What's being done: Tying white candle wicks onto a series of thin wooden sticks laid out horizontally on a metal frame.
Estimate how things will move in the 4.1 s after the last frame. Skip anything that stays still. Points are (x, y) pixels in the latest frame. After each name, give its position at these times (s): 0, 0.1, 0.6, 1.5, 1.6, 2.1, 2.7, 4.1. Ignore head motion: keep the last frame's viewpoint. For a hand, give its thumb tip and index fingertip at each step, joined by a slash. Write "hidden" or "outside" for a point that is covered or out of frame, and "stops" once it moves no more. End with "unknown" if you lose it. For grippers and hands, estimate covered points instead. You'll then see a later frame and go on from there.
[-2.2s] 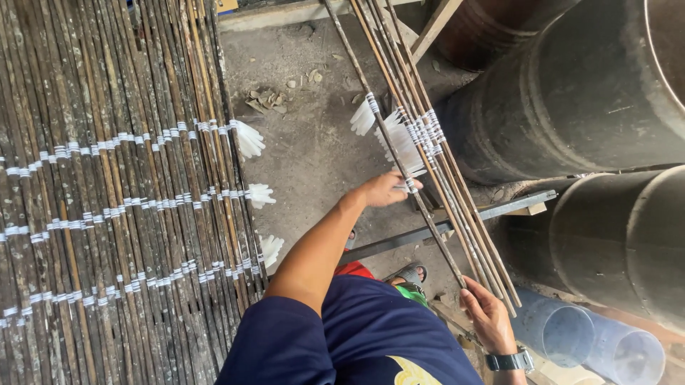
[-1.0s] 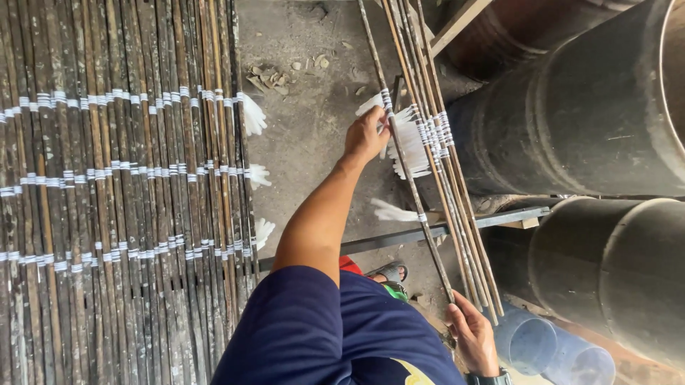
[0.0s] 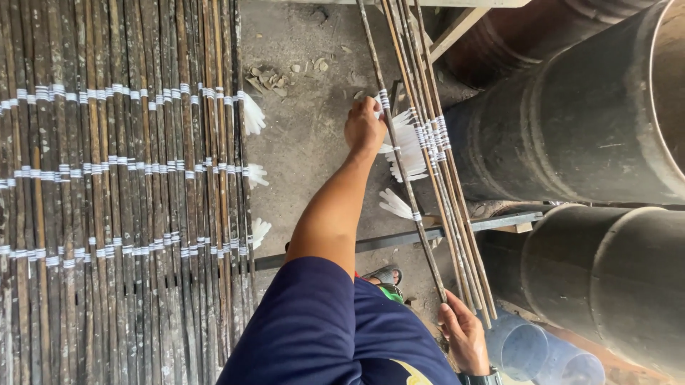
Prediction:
left hand: (381, 117)/(377, 112) (380, 118)/(377, 114) (384, 140)/(377, 133) (382, 134)/(380, 128) (384, 140)/(382, 135) (384, 151)/(383, 132) (377, 136)/(388, 126) (379, 163)/(381, 166)

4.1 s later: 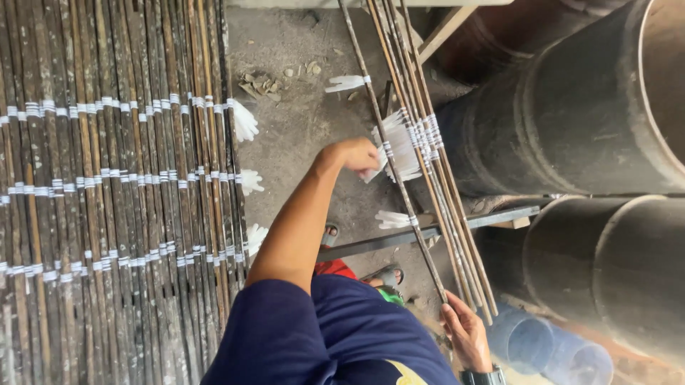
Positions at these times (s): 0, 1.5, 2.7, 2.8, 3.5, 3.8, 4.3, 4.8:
wooden stick with hanging white candles: (386, 148) (357, 166) (225, 176) (238, 181) (238, 172) (238, 172) (238, 172) hidden
wooden stick with hanging white candles: hidden hidden hidden hidden hidden (443, 175) (424, 147) (403, 141)
left hand: (373, 162)/(375, 165) (403, 307)/(387, 318) (305, 353)/(298, 326) (301, 360)/(295, 328) (329, 336)/(301, 316) (414, 254)/(405, 241) (441, 210)/(439, 215) (404, 178)/(408, 175)
right hand: (445, 305)/(444, 291) (415, 351)/(408, 338) (503, 379)/(499, 360) outside/(512, 372) (480, 332)/(485, 310) (467, 315)/(476, 295) (451, 301)/(462, 284) (449, 293)/(444, 286)

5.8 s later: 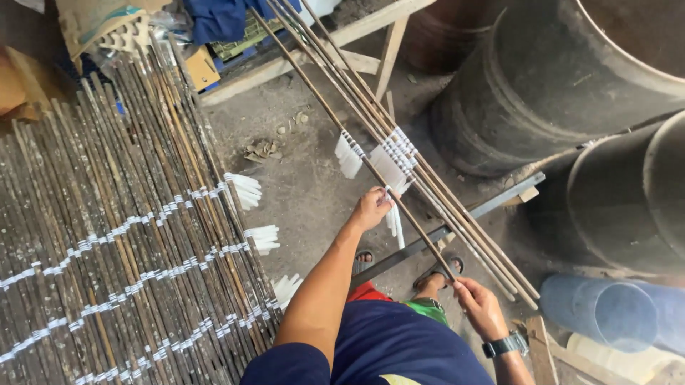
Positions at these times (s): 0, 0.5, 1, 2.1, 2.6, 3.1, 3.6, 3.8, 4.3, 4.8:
wooden stick with hanging white candles: (371, 168) (372, 170) (370, 171) (367, 169) (361, 168) (359, 164) (369, 178) stops
left hand: (390, 201)/(397, 196) (389, 220)/(403, 221) (385, 212)/(395, 213) (396, 232)/(411, 234) (355, 166)/(347, 156) (367, 174)/(361, 172) (368, 194)/(376, 184) (367, 196)/(374, 188) (364, 188)/(368, 181) (361, 182)/(361, 179)

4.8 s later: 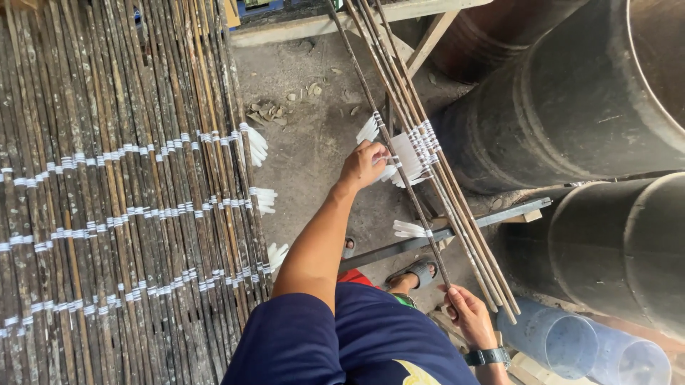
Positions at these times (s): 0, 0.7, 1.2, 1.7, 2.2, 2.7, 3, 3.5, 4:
wooden stick with hanging white candles: (396, 160) (395, 158) (395, 161) (396, 164) (396, 165) (396, 164) (392, 157) (381, 151) (344, 166)
left hand: (383, 163)/(384, 159) (378, 146)/(379, 147) (384, 167)/(397, 159) (389, 174)/(389, 166) (376, 148)/(377, 131) (379, 166)/(387, 162) (387, 162)/(379, 165) (408, 236)/(391, 249) (356, 299)/(359, 307)
right hand: (452, 289)/(438, 289) (451, 285)/(437, 285) (450, 287)/(437, 287) (448, 289)/(435, 289) (450, 291)/(436, 290) (450, 289)/(437, 289) (449, 288)/(435, 288) (432, 290)/(428, 275) (457, 329)/(443, 313)

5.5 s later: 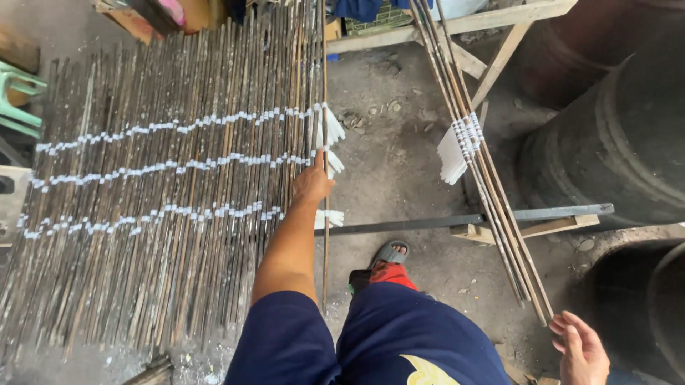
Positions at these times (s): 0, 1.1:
left hand: (334, 181)/(319, 150) (340, 165)/(337, 152)
right hand: (572, 325)/(566, 315) (490, 263)/(502, 250)

